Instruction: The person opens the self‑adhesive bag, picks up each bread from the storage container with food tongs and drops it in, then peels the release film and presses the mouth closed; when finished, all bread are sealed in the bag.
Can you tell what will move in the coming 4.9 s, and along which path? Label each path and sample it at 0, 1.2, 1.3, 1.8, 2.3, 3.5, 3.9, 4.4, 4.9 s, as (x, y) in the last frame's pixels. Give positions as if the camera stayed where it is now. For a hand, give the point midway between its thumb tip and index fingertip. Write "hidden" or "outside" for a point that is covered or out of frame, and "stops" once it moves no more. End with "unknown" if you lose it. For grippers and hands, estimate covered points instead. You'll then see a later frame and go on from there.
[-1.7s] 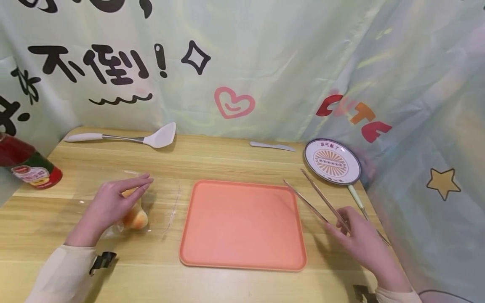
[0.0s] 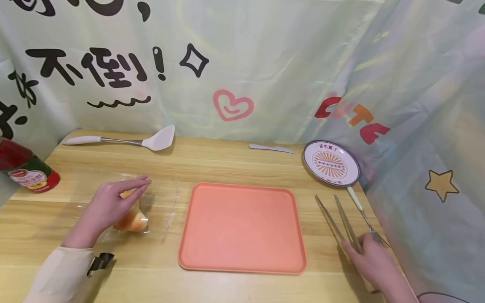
right hand: (354, 244) (359, 240) (358, 233) (302, 216) (236, 225) (149, 248) (142, 244) (142, 236) (144, 235)

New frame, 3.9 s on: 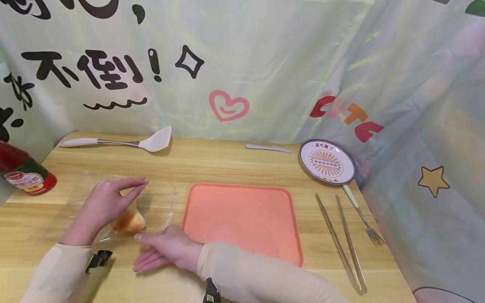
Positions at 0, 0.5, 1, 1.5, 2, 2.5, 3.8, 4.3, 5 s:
clear self-adhesive bag with bread: (130, 214) (129, 213) (130, 213) (136, 211) (147, 196) (171, 183) (230, 195) (226, 176) (235, 182)
left hand: (147, 186) (146, 185) (145, 183) (140, 176) (135, 165) (143, 155) (208, 164) (183, 157) (193, 159)
right hand: (139, 244) (139, 237) (141, 235) (156, 218) (171, 189) (196, 167) (254, 167) (278, 156) (295, 157)

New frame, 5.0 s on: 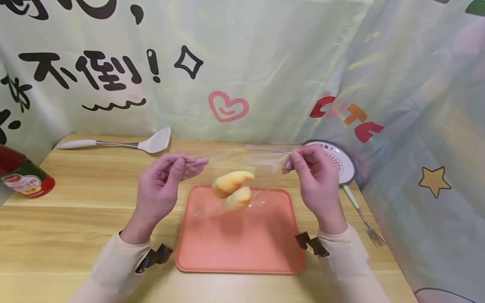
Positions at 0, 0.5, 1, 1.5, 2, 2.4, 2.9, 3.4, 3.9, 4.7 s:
clear self-adhesive bag with bread: (235, 183) (238, 188) (241, 193) (242, 194) (243, 196) (233, 195) (230, 199) (228, 203) (227, 204) (224, 206)
left hand: (192, 161) (196, 165) (199, 166) (201, 170) (209, 171) (215, 163) (219, 164) (216, 165) stops
right hand: (295, 158) (298, 165) (302, 168) (303, 173) (303, 176) (308, 161) (231, 163) (214, 159) stops

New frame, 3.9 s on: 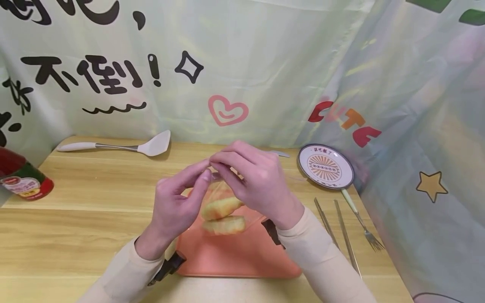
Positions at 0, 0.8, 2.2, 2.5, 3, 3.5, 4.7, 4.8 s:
clear self-adhesive bag with bread: (227, 207) (223, 208) (221, 210) (221, 209) (218, 204) (218, 196) stops
thin release film strip: hidden hidden hidden (217, 160) (227, 152) (254, 142) (295, 142) (298, 141)
left hand: (215, 169) (213, 170) (213, 171) (213, 170) (209, 167) (200, 167) (188, 166) (188, 166)
right hand: (216, 162) (214, 164) (220, 161) (224, 159) (244, 143) (279, 134) (338, 125) (343, 124)

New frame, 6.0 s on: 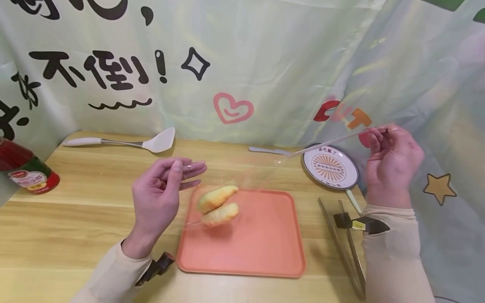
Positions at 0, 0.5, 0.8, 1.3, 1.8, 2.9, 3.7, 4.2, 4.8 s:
clear self-adhesive bag with bread: (226, 195) (214, 196) (216, 194) (216, 195) (215, 194) (216, 195) (221, 196) (225, 197) (241, 200)
thin release film strip: (333, 141) (347, 140) (342, 146) (297, 153) hidden hidden hidden hidden hidden
right hand: (393, 126) (390, 127) (382, 130) (330, 144) (297, 157) (297, 163) (273, 171) (278, 175) (299, 177)

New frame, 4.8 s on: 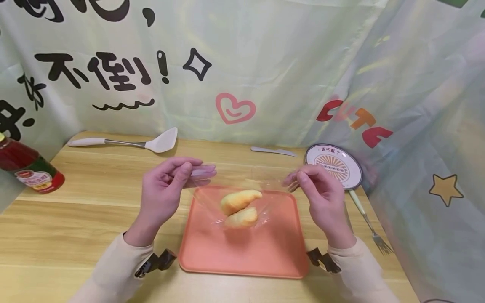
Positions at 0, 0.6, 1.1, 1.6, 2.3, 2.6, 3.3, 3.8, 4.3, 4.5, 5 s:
clear self-adhesive bag with bread: (242, 201) (245, 206) (246, 208) (246, 210) (244, 208) (244, 211) (239, 209) (231, 211) (224, 212) stops
left hand: (199, 165) (204, 167) (202, 167) (198, 176) (204, 180) (205, 176) (212, 179) (225, 184) (226, 184) (225, 183) (215, 179)
right hand: (301, 178) (305, 177) (307, 177) (307, 182) (304, 185) (305, 182) (305, 182) (268, 182) (236, 184) (237, 185) (255, 187)

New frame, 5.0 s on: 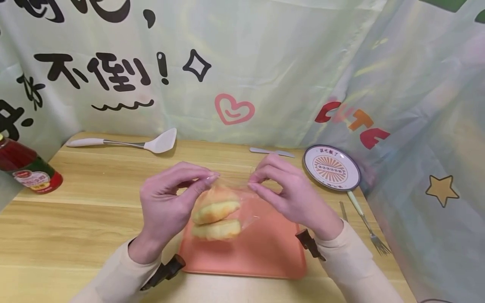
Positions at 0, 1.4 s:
left hand: (214, 179) (192, 169)
right hand: (254, 186) (285, 186)

